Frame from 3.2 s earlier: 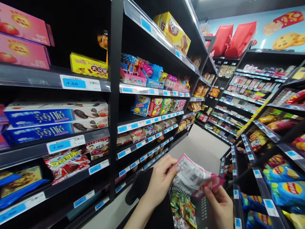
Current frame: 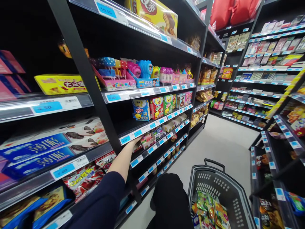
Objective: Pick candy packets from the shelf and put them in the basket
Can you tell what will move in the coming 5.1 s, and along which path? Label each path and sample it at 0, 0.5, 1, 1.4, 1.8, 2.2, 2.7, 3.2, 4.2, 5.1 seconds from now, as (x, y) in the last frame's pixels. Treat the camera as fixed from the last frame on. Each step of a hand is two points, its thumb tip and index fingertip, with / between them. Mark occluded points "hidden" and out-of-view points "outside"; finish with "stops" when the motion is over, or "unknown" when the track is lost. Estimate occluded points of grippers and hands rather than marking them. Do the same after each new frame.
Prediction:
pink peach QQ candy packet: hidden (149, 140) (194, 176) (218, 178) (210, 213) outside outside (201, 184) (204, 209) (202, 224)

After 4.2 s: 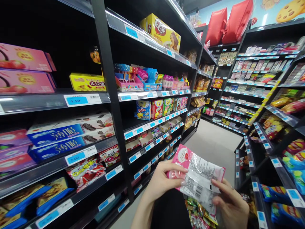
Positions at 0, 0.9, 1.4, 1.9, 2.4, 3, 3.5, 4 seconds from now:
pink peach QQ candy packet: (197, 177) (196, 183) (196, 184) (195, 183) (193, 184) (194, 185) (204, 171) (200, 179)
left hand: (186, 184)/(187, 171) (183, 176)/(181, 183) (185, 174)/(177, 173) (191, 185)/(179, 151) (188, 174)/(187, 175) (183, 167)/(177, 151) (182, 180)/(189, 160) unknown
right hand: (212, 193)/(212, 184) (212, 188)/(211, 197) (213, 183)/(214, 190) (209, 181)/(218, 177) (206, 180)/(215, 165) (217, 179)/(218, 165) (215, 182)/(213, 177) (221, 183)/(216, 186)

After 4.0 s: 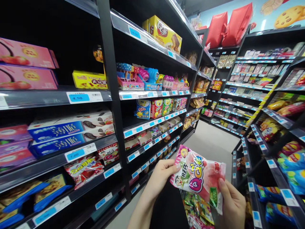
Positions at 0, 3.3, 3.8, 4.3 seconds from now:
pink peach QQ candy packet: hidden (150, 131) (193, 163) (192, 167)

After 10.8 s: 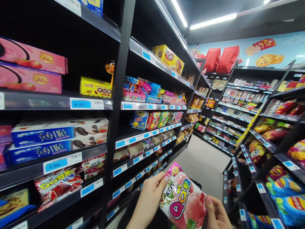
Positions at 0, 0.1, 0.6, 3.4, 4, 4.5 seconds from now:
pink peach QQ candy packet: (183, 199) (182, 198) (174, 183) (182, 197) (189, 195) (188, 197)
left hand: (172, 177)/(170, 189) (171, 176)/(169, 189) (160, 168)/(163, 170) (182, 182)/(187, 181) (185, 186)/(182, 180) (181, 182)/(183, 181)
right hand: (207, 198)/(205, 200) (207, 197)/(205, 199) (183, 199)/(177, 201) (211, 213)/(195, 198) (187, 198)/(188, 190) (187, 201)/(186, 193)

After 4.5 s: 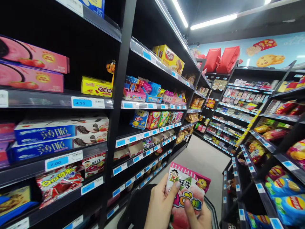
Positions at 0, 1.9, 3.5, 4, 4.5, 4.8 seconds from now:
pink peach QQ candy packet: (186, 195) (186, 183) (198, 177) (192, 190) (184, 182) (187, 183)
right hand: (186, 199)/(185, 191) (185, 195)/(188, 189) (195, 201)/(193, 198) (196, 199)/(184, 199) unknown

